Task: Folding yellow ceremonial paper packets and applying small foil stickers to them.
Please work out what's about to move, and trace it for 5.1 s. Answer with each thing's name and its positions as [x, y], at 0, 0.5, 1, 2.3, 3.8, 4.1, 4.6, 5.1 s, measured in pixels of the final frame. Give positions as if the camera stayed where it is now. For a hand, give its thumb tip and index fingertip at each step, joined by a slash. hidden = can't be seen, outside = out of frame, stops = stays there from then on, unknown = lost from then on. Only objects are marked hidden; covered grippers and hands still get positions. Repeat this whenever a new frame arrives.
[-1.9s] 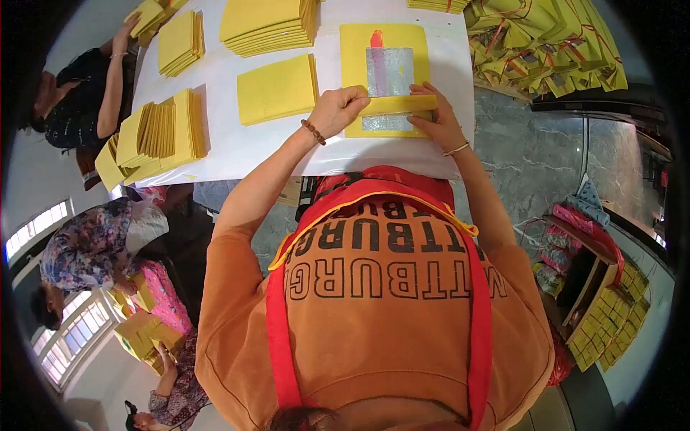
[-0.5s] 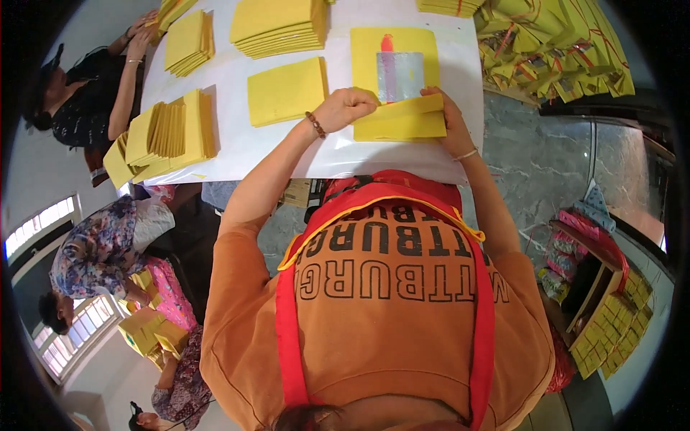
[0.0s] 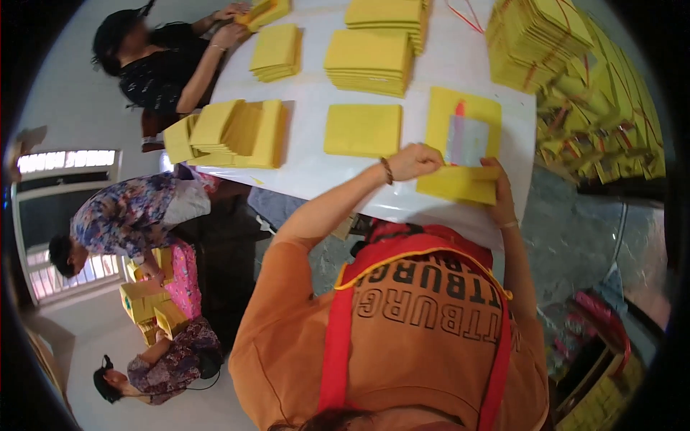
yellow paper packet with silver foil: [464, 142] [462, 137] [464, 136] [467, 128] [469, 139] [465, 150] [467, 133] [467, 133]
left hand: [437, 167]/[438, 166] [434, 161]/[435, 164] [448, 178]/[447, 169] [447, 145]/[445, 150] [432, 145]/[454, 137] [430, 165]/[447, 155] [439, 135]/[436, 133] [439, 130]/[436, 131]
right hand: [478, 182]/[484, 159] [472, 182]/[483, 152] [477, 181]/[487, 149] [480, 175]/[493, 142] [494, 167]/[485, 147] [488, 184]/[481, 168] [491, 148]/[504, 132] [490, 143]/[496, 135]

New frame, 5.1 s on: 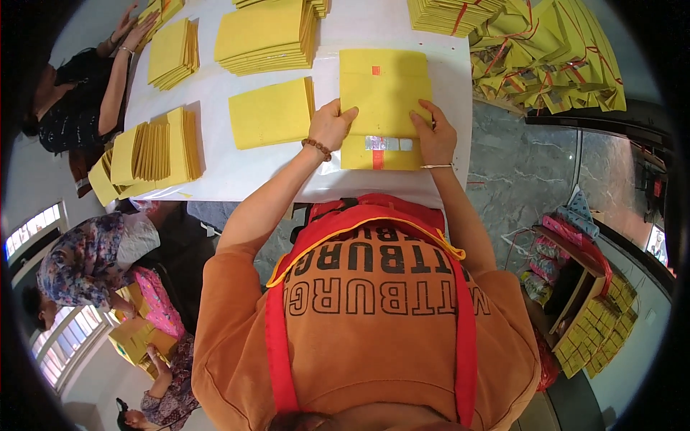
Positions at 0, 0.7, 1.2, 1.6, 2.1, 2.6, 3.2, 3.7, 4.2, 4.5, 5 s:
yellow paper packet with silver foil: [386, 108] [384, 110] [384, 111] [383, 111] [384, 111] [386, 93] [267, 110] [275, 111] [271, 105] stops
yellow paper packet with silver foil: [383, 65] [383, 65] [383, 65] [383, 65] [383, 65] [383, 65] [383, 65] [383, 65] [383, 65] [383, 65] [386, 112]
left hand: [355, 109]/[353, 110] [396, 122]/[401, 96] [385, 125]/[394, 100] [378, 115]/[380, 84] [380, 142]/[387, 104] [357, 102]/[380, 76] [269, 122]/[278, 98] [293, 138]/[291, 110] [287, 132]/[285, 106] [309, 132]/[308, 109] [365, 166]/[368, 154]
right hand: [413, 115]/[420, 104] [411, 115]/[419, 103] [382, 120]/[390, 91] [381, 118]/[387, 90] [387, 109]/[393, 82] [441, 127]/[454, 109] [424, 134]/[432, 117] [424, 134]/[430, 116] [418, 129]/[423, 110] [410, 134]/[411, 120] [412, 133]/[412, 129]

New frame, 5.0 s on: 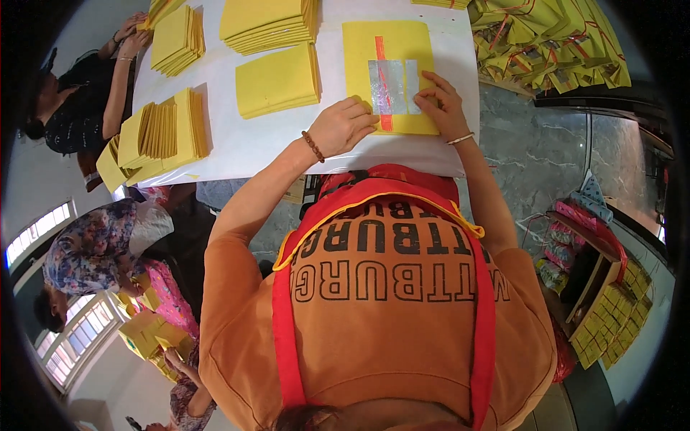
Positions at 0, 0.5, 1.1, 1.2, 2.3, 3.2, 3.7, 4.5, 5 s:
left hand: [372, 132]/[375, 120] [366, 116]/[363, 115] [359, 99]/[362, 100] [360, 100]/[363, 98] [361, 88]/[355, 94] [360, 91]/[350, 66] [405, 104]/[402, 73] [385, 102]/[385, 71] [389, 93]/[398, 70]
right hand: [418, 100]/[418, 96] [437, 86]/[420, 94] [417, 103]/[419, 78] [417, 102]/[419, 78] [422, 97]/[424, 85] [416, 93]/[420, 78] [411, 91]/[422, 66] [385, 95]/[391, 67] [467, 53]/[459, 40]

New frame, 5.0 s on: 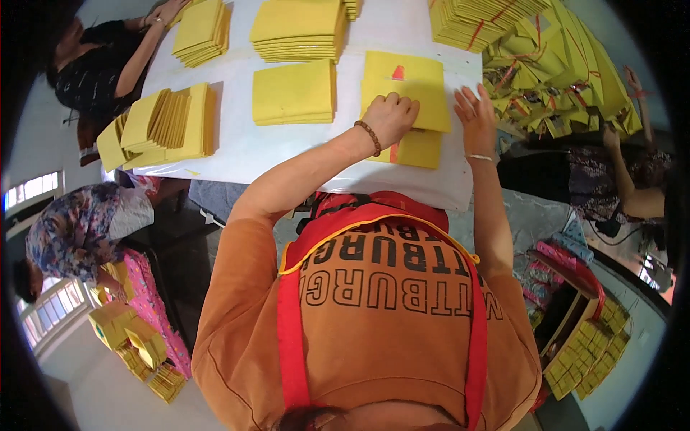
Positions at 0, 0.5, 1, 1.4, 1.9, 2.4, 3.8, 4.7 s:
yellow paper packet with silver foil: [405, 106] [300, 89] stops
yellow paper packet with silver foil: [404, 68] [404, 68] [404, 68] [404, 68] [404, 68] [403, 109] [403, 105] [400, 133]
left hand: [401, 123]/[414, 103] [297, 111]/[305, 84] [308, 116]/[308, 87] [311, 114]/[306, 86] [328, 106]/[324, 81] [386, 155]/[390, 140] [382, 137]/[380, 135] [359, 156]/[374, 146]
right hand: [481, 98]/[474, 84] [457, 122]/[455, 111] [443, 130]/[439, 122] [441, 136]/[440, 127] [432, 141]/[430, 129] [432, 138]/[430, 130] [429, 141]/[432, 132] [428, 168]/[421, 155]

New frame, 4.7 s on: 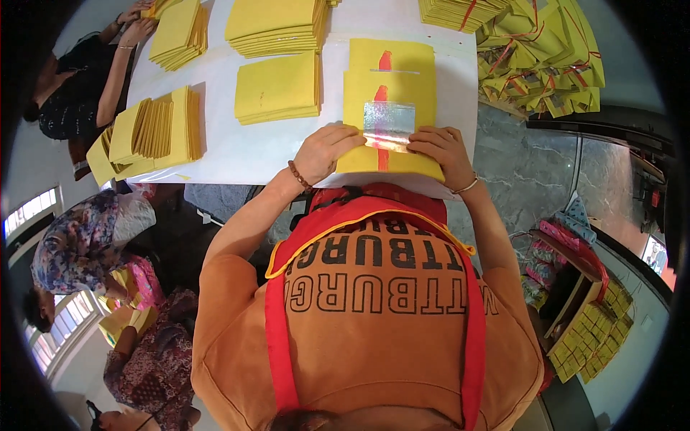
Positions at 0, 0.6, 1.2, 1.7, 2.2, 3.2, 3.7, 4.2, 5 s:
yellow paper packet with silver foil: [389, 123] [388, 104] [387, 103] [387, 105] [386, 104] [392, 104] [394, 97] [283, 86] [283, 85]
left hand: [347, 150]/[362, 138] [355, 106]/[350, 98] [365, 115]/[352, 82] [395, 123]/[398, 97] [380, 118]/[383, 88] [382, 135]/[383, 93] [383, 114]/[396, 96] [274, 103]/[285, 83] [292, 110]/[281, 82]
right hand: [421, 157]/[413, 145] [419, 116]/[427, 101] [419, 115]/[426, 103] [412, 110]/[426, 85] [380, 113]/[389, 84] [381, 125]/[389, 92] [440, 94]/[443, 75] [426, 111]/[427, 95] [435, 133]/[391, 140]

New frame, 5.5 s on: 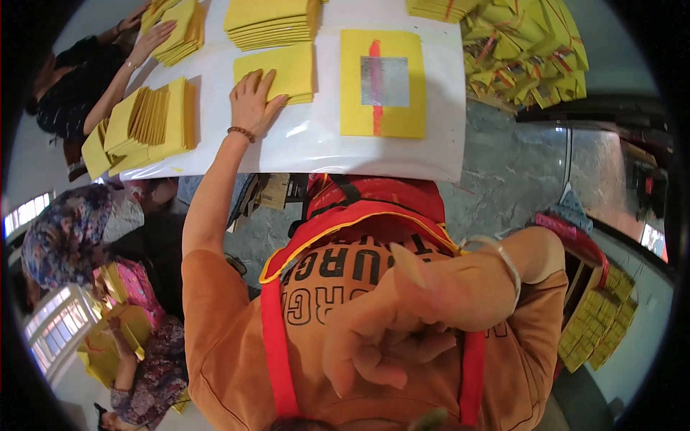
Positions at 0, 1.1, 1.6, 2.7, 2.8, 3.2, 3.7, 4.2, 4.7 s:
left hand: [283, 97]/[272, 73] [254, 63]/[248, 44] [320, 129]/[320, 102] [366, 136]/[375, 115] [366, 134]/[373, 114] [361, 109]/[358, 109] [358, 103]/[357, 107] [356, 102]/[358, 106] [358, 98]/[360, 102]
right hand: [373, 245]/[356, 393] [447, 189]/[443, 195] [464, 171]/[451, 180] [400, 110]/[400, 99] [401, 111]/[403, 102] [421, 99]/[412, 89] [409, 115]/[410, 85] stops

